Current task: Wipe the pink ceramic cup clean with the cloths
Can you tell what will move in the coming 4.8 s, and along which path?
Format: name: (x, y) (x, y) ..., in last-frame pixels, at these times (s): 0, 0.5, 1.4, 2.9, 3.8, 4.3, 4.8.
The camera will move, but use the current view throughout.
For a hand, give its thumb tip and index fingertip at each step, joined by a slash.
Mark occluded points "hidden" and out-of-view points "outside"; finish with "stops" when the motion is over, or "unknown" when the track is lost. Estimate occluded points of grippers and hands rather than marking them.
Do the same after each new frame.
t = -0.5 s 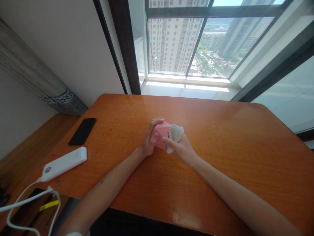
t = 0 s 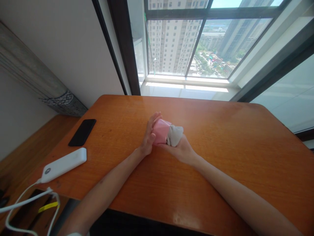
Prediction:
light grey cloth: (175, 135) (171, 143) (170, 145) (171, 143) (169, 146) (177, 137) (170, 145)
left hand: (153, 137)/(157, 116) (155, 138)/(161, 122) (154, 138)/(161, 122) (153, 138)/(161, 123) (155, 136)/(163, 124) (162, 146)/(163, 120) (155, 138)/(163, 121)
right hand: (159, 143)/(162, 138) (157, 153)/(165, 150) (160, 150)/(166, 152) (156, 153)/(160, 144) (158, 152)/(163, 154) (169, 126)/(165, 128) (157, 154)/(163, 152)

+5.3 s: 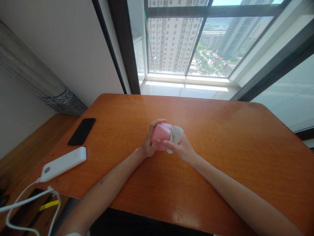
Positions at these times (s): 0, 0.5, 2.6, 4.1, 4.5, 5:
light grey cloth: (176, 136) (176, 136) (170, 141) (170, 136) (166, 146) (174, 140)
right hand: (160, 143)/(162, 135) (160, 144)/(162, 138) (159, 152)/(164, 149) (155, 147)/(161, 147) (158, 150)/(160, 153) (159, 144)/(162, 144)

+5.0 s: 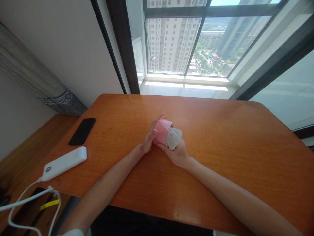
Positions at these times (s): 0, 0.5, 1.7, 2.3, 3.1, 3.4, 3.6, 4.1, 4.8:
pink faceted ceramic cup: (162, 131) (166, 135) (162, 136) (164, 136) (167, 135) (164, 136) (164, 137) (163, 138) (169, 133)
light grey cloth: (174, 138) (177, 137) (174, 140) (169, 148) (177, 141) (177, 137) (175, 143) (173, 145) (179, 139)
left hand: (155, 130)/(162, 115) (170, 146)/(172, 125) (165, 145)/(166, 124) (164, 136)/(169, 123) (168, 142)/(167, 121) (164, 139)/(167, 122) (163, 138)/(168, 122) (159, 132)/(168, 121) (171, 142)/(168, 119)
right hand: (159, 143)/(161, 142) (173, 128)/(167, 126) (165, 145)/(165, 146) (165, 148)/(168, 154) (171, 137)/(170, 132) (168, 140)/(168, 141) (167, 147)/(169, 152) (167, 148)/(170, 153) (173, 134)/(172, 132)

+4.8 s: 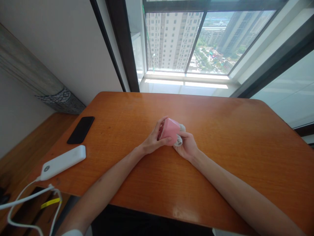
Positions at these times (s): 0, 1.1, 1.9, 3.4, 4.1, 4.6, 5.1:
light grey cloth: (179, 138) (178, 135) (174, 148) (173, 148) (179, 136) (171, 148) (178, 138)
left hand: (171, 140)/(168, 117) (162, 135)/(167, 118) (163, 133)/(172, 123) (162, 132)/(172, 122) (164, 133)/(169, 120) (161, 129)/(171, 126) (163, 134)/(168, 119)
right hand: (174, 133)/(172, 130) (170, 137)/(168, 134) (169, 149)/(174, 152) (169, 148)/(173, 153) (172, 134)/(171, 131) (170, 149)/(172, 152) (171, 135)/(170, 131)

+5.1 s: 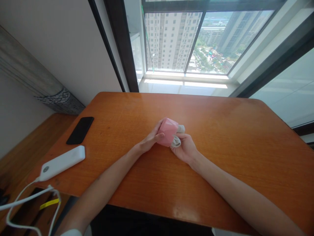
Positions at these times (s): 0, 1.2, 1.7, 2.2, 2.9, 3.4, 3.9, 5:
light grey cloth: (177, 138) (177, 138) (173, 142) (176, 140) (176, 139) (174, 143) hidden (170, 146)
left hand: (162, 134)/(167, 119) (160, 132)/(168, 121) (157, 127)/(171, 132) (158, 129)/(170, 123) (160, 129)/(171, 131) (158, 130)/(171, 125) (162, 133)/(168, 123) (158, 126)/(171, 131)
right hand: (170, 135)/(169, 131) (169, 135)/(169, 133) (168, 145)/(171, 148) (167, 141)/(170, 147) (167, 141)/(169, 144) (168, 142)/(173, 150) unknown

